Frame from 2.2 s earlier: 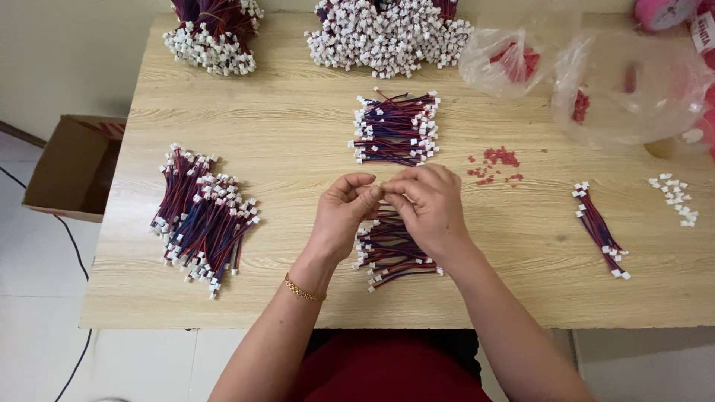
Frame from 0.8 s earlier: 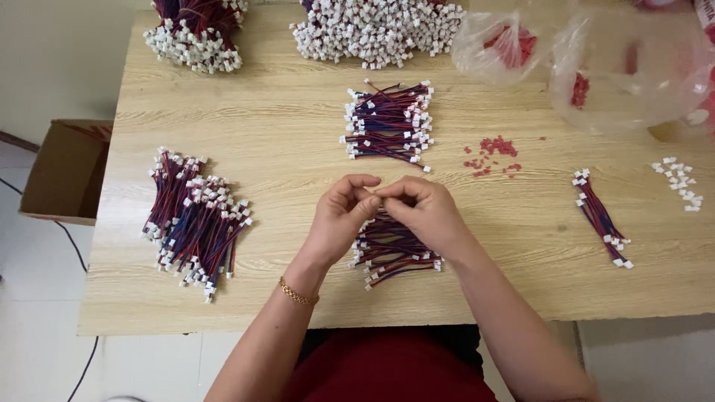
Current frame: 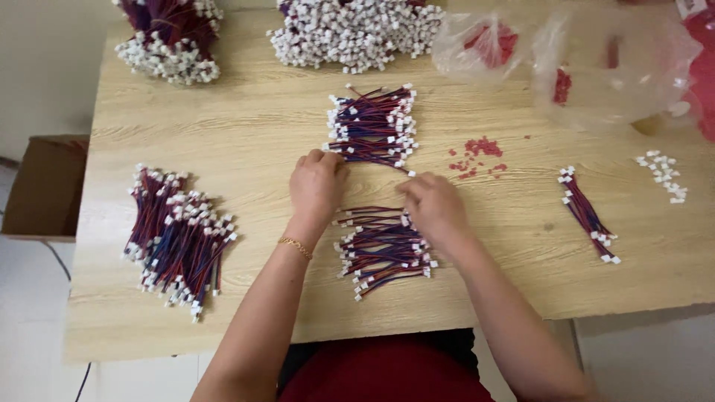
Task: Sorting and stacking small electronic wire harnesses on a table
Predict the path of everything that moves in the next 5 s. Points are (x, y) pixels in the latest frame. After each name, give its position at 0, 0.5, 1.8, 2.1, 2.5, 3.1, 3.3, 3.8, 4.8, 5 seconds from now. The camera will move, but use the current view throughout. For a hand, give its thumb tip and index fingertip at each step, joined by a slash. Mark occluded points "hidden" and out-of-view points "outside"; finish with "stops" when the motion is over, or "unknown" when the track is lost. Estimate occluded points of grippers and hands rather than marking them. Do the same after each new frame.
red and blue wire harness: (366, 159) (367, 158) (359, 168) (386, 188) (388, 188) (377, 202) (378, 207) stops
left hand: (344, 171)/(339, 163) (341, 171)/(339, 163) (338, 177)/(339, 173) (347, 188)/(352, 179) (352, 196)/(348, 178) (350, 197)/(346, 180) (350, 201)/(345, 181) (350, 208)/(351, 198) (333, 163)/(332, 156) (332, 169)/(330, 160)
right hand: (407, 200)/(399, 193) (446, 157)/(452, 151) (396, 185)/(399, 178) (361, 203)/(356, 189) (358, 198)/(357, 194) (353, 204)/(348, 200) (360, 209)/(353, 200) (372, 214)/(365, 210) (445, 158)/(450, 161) (442, 159)/(445, 160)

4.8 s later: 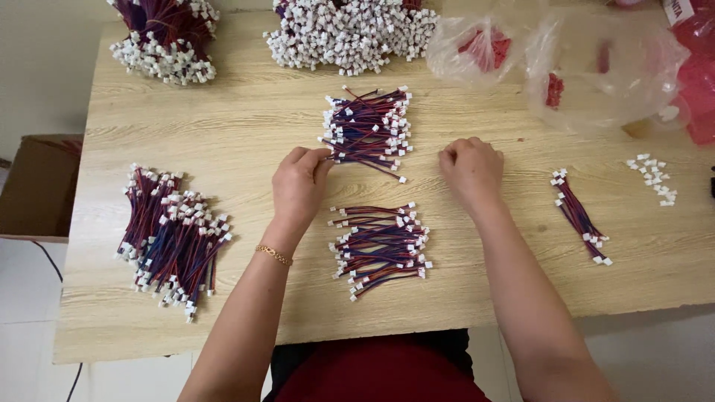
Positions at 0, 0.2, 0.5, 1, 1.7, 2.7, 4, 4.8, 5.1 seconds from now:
red and blue wire harness: (361, 160) (362, 162) (366, 183) (371, 194) (375, 193) (380, 198) (374, 206) stops
left hand: (332, 161)/(331, 154) (331, 167)/(329, 158) (342, 180)/(341, 174) (349, 185)/(350, 179) (346, 192)/(351, 185) (352, 196)/(357, 189) (346, 198)/(346, 189) stops
right hand: (442, 157)/(447, 160) (440, 158)/(443, 159) (397, 182)/(397, 167) (365, 201)/(365, 184) (452, 165)/(452, 149) (453, 172)/(456, 174) (364, 210)/(361, 196) (349, 211)/(351, 206) (352, 211)/(351, 206)

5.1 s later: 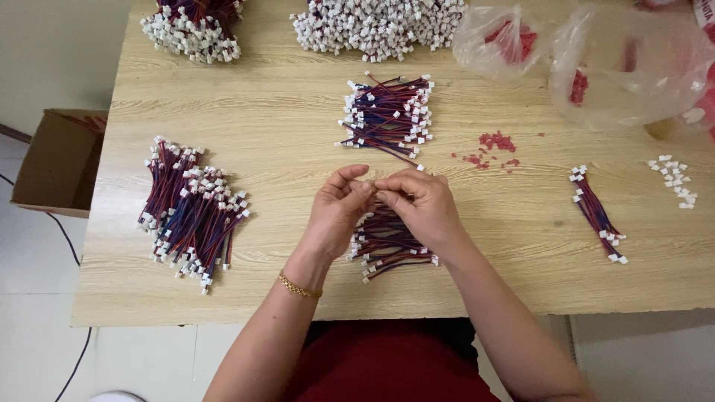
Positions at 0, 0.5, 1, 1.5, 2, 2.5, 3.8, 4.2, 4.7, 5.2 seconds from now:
bunch of red and blue wire harnesses: (389, 238) (389, 238) (378, 221) (531, 212) (568, 215) (571, 225) stops
red and blue wire harness: hidden hidden hidden hidden hidden (390, 163) (390, 163) (390, 163) (389, 167) (372, 199)
left hand: (368, 185)/(364, 171) (374, 189)/(371, 174) (348, 195)/(346, 188) (346, 201)/(349, 193) (343, 184)/(340, 171) (353, 151)/(352, 134) (336, 179)/(339, 167) (340, 180)/(337, 165) (359, 177)/(360, 172) (360, 185)/(360, 181)
right hand: (377, 191)/(376, 185) (378, 194)/(371, 182) (383, 241)/(381, 206) (524, 229)/(538, 206) (541, 209)/(568, 190) (459, 172)/(471, 156) (451, 181)/(456, 178) (447, 176)/(453, 176) (436, 194)/(433, 185) (388, 204)/(388, 193)

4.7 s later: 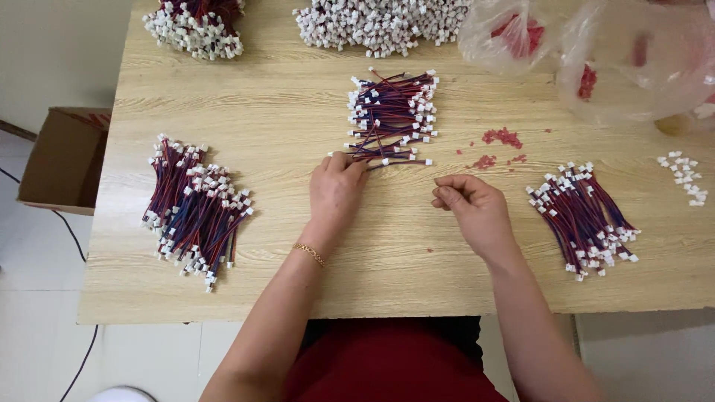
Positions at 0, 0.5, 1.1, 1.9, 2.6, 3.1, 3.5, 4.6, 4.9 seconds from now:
red and blue wire harness: (394, 162) (377, 194) (397, 173) (403, 206) (403, 217) (397, 223) stops
red and blue wire harness: hidden hidden hidden hidden hidden hidden (369, 153) (376, 137) (377, 122)
left hand: (363, 173)/(365, 167) (365, 181)/(365, 176) (368, 194)/(361, 182) (373, 201)/(368, 184) (378, 215)/(374, 192) (365, 217)/(361, 211) (341, 175)/(333, 160) (369, 138)/(364, 133) (367, 130)/(367, 123)
right hand: (441, 189)/(439, 180) (394, 200)/(394, 189) (382, 197)/(381, 191) (382, 206)/(381, 190) (386, 221)/(382, 211) (452, 184)/(457, 180) (461, 178)/(471, 181) (470, 184)/(476, 181) (463, 179)/(471, 173)

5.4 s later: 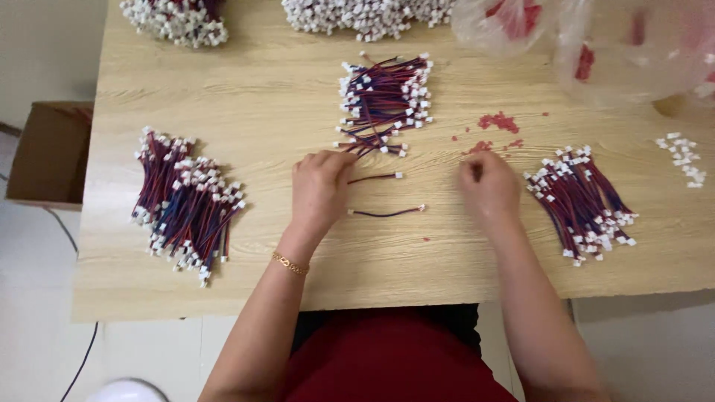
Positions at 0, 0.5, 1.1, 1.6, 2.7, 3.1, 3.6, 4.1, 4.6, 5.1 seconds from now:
red and blue wire harness: (370, 176) (362, 181) (376, 197) (415, 207) (411, 220) (414, 214) (389, 205) stops
left hand: (351, 168)/(356, 161) (332, 193)/(329, 186) (362, 196)/(360, 188) (368, 209)/(362, 193) (374, 214)/(367, 195) (384, 216)/(378, 199) (349, 205)/(349, 196) (354, 140)/(356, 130) (368, 106)/(374, 108) (351, 96)/(351, 91)
right hand: (463, 167)/(468, 166) (451, 183)/(444, 178) (387, 204)/(385, 194) (389, 224)/(384, 217) (391, 223)/(387, 216) (396, 224)/(389, 212) (466, 162)/(474, 154) (465, 159)/(473, 159) (468, 165)/(476, 162) (487, 150)/(485, 151)

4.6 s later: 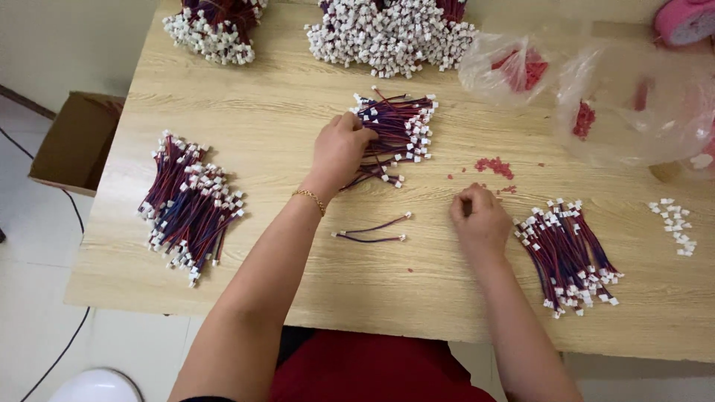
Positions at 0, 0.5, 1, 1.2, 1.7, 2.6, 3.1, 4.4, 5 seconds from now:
red and blue wire harness: hidden hidden (389, 118) (390, 117) (396, 157) (396, 209) (400, 214) (392, 207) (394, 209)
left hand: (368, 135)/(374, 137) (355, 123)/(355, 119) (362, 119)/(357, 115) (360, 118)/(356, 114) (366, 173)/(361, 161) (371, 206)/(369, 190) (373, 208)/(370, 190) (364, 200)/(364, 187) (365, 200)/(361, 187)
right hand: (456, 201)/(463, 199) (473, 190)/(471, 190) (469, 192)/(467, 190) (469, 195)/(468, 190) (396, 194)/(397, 186) (374, 212)/(377, 203) (379, 213)/(379, 205) (390, 211)/(392, 203) (375, 208)/(379, 201)

